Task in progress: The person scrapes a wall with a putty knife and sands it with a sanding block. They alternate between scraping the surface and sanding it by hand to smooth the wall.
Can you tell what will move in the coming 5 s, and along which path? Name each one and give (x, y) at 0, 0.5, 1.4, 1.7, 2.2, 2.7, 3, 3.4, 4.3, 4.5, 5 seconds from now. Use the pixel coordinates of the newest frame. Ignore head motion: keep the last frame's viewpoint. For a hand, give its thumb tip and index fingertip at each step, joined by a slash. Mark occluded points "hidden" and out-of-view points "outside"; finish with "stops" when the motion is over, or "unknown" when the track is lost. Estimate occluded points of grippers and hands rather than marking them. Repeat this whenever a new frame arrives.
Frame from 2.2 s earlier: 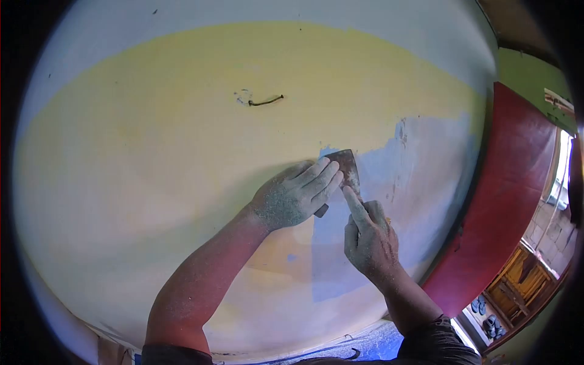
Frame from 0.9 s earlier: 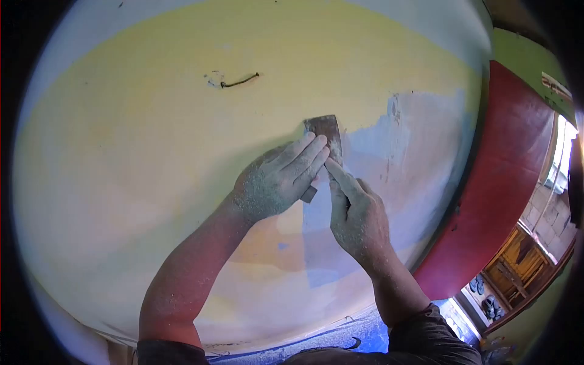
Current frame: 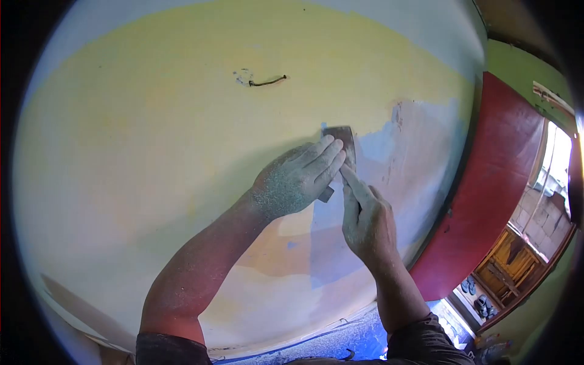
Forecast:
metal putty knife: (349, 157) (351, 156) (350, 147) (352, 145) (350, 145) (355, 158) (356, 158) (357, 154) (357, 148) (357, 149) (353, 140)
left hand: (329, 177)/(339, 153) (330, 178)/(342, 153) (331, 169)/(341, 144) (328, 168)/(343, 143) (333, 168)/(345, 142) (328, 174)/(345, 154) (329, 176)/(345, 155) (328, 176)/(346, 151) (332, 171)/(346, 146) stops
right hand: (349, 188)/(346, 162) (351, 192)/(348, 168) (353, 181)/(348, 159) (353, 183)/(348, 154) (347, 187)/(345, 156) (353, 195)/(352, 167) (355, 193)/(351, 166) (358, 186)/(353, 160) (358, 180)/(352, 153) (358, 186)/(352, 158) (357, 179)/(350, 152)

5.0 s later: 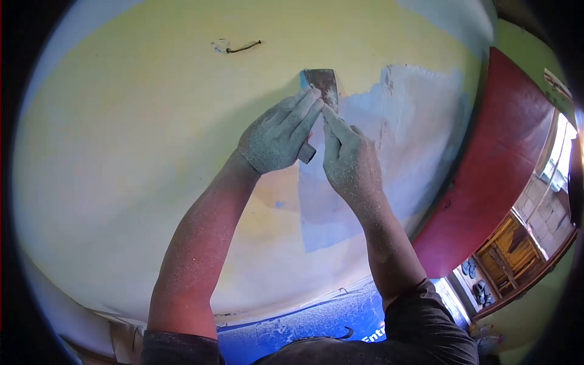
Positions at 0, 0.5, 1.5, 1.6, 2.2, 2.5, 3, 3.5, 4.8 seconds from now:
metal putty knife: (329, 98) (327, 97) (325, 87) (323, 80) (328, 96) (329, 94) (327, 78) (323, 90) (325, 76)
right hand: (334, 136)/(328, 110) (329, 134)/(325, 106) (326, 127)/(322, 97) (326, 120)/(322, 92) (328, 129)/(328, 103) (332, 125)/(327, 98) (334, 117)/(329, 90) (326, 127)/(323, 98) (328, 112)/(325, 86)

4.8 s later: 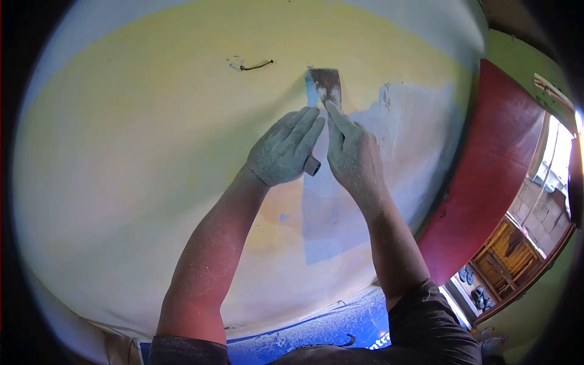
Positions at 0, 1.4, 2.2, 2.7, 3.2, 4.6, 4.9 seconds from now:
metal putty knife: (331, 95) (332, 98) (325, 110) (361, 222) (345, 143) (335, 144) (337, 140)
gray sandpaper roll: (311, 165) (310, 164) (310, 163) (311, 162) (288, 126) stops
left hand: (310, 142)/(319, 118) (309, 144)/(316, 121) (313, 150)/(310, 132) (305, 152)/(311, 141) (286, 111)/(298, 94) (279, 113)/(294, 95) (279, 113)/(294, 96)
right hand: (334, 128)/(331, 105) (335, 125)/(332, 109) (337, 130)/(335, 116) (365, 248)/(369, 232) (347, 174)/(348, 152) (345, 173)/(342, 156) (346, 171)/(344, 153)

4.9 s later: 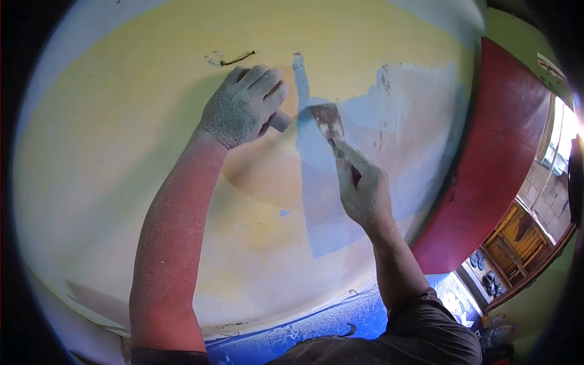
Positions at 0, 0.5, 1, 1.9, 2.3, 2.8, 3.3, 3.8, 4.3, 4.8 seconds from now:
metal putty knife: (332, 130) (333, 132) (330, 110) (330, 114) (328, 119) (322, 87) (325, 74) (352, 220) (359, 280) (360, 287)
gray sandpaper roll: (278, 120) (279, 121) (280, 120) (281, 120) (280, 120) (280, 121) (280, 120) (277, 120) (328, 253) (333, 273)
left hand: (267, 107)/(281, 87) (267, 107)/(282, 85) (266, 109)/(281, 88) (266, 111)/(278, 90) (266, 112)/(278, 90) (268, 112)/(279, 89) (268, 110)/(281, 87) (262, 110)/(282, 86) (330, 250)/(329, 241) (347, 272)/(344, 274)
right hand: (344, 163)/(341, 145) (343, 161)/(340, 141) (340, 146)/(336, 126) (342, 147)/(338, 125) (341, 149)/(337, 130) (333, 121)/(330, 103) (335, 112)/(332, 87) (346, 241)/(356, 229) (364, 295)/(367, 287) (368, 293)/(366, 288)

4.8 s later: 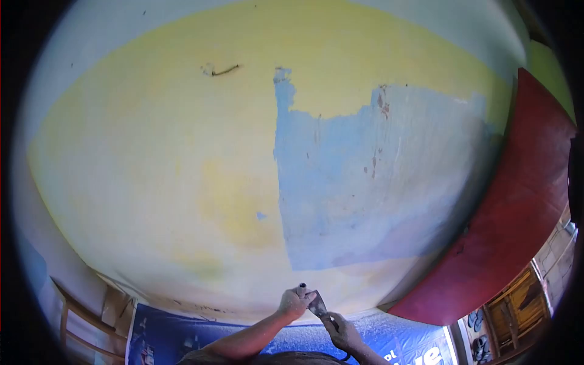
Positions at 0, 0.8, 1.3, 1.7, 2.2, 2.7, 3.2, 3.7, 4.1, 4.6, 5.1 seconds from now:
metal putty knife: (321, 311) (283, 300) (300, 302) (338, 238) (308, 148) (308, 142) (303, 130) (309, 141) (308, 127) (305, 112) (299, 91)
gray sandpaper roll: (301, 289) (262, 273) (261, 281) (295, 272) (287, 174) (287, 176) (286, 167) (297, 173) (295, 156) (275, 156) (276, 151)
left hand: (315, 293)/(312, 294) (275, 281)/(274, 284) (281, 288)/(286, 287) (298, 258)/(300, 245) (289, 154)/(300, 140) (291, 150)/(301, 135) (289, 146)/(297, 129) (296, 150)/(300, 139) (295, 138)/(299, 125) (279, 135)/(298, 109) (279, 129)/(292, 102)
right hand: (324, 320)/(328, 315) (288, 316)/(291, 301) (305, 317)/(310, 303) (339, 265)/(340, 248) (311, 179)/(318, 155) (310, 173)/(313, 153) (303, 159)/(307, 139) (310, 170)/(314, 151) (306, 154)/(309, 135) (303, 135)/(308, 117) (297, 120)/(305, 108)

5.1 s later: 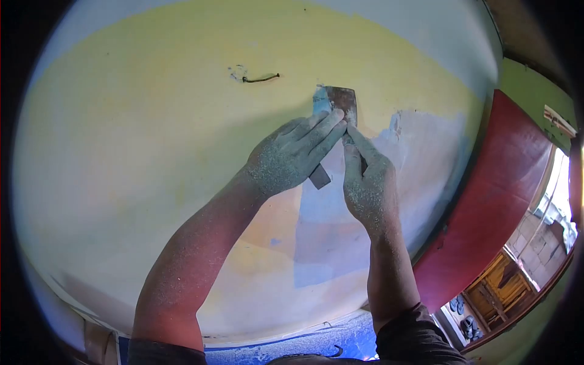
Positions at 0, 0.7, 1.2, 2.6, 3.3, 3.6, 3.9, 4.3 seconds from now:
metal putty knife: (349, 115) (352, 137) (379, 226) (348, 304) (340, 296) (349, 297) (353, 299) (359, 288)
gray sandpaper roll: (318, 176) (316, 187) (313, 188) (319, 286) (304, 290) (307, 292) (311, 298) (318, 288)
left hand: (319, 152)/(341, 125) (317, 162)/(342, 140) (312, 161)/(328, 146) (330, 282)/(324, 273) (326, 286)/(323, 283) (331, 290)/(330, 283) (335, 294)/(333, 287) (340, 282)/(337, 280)
right hand: (351, 146)/(350, 132) (354, 170)/(355, 151) (374, 251)/(383, 234) (349, 327)/(353, 307) (346, 316)/(351, 305) (355, 316)/(361, 309) (359, 319)/(364, 310) (368, 307)/(368, 285)

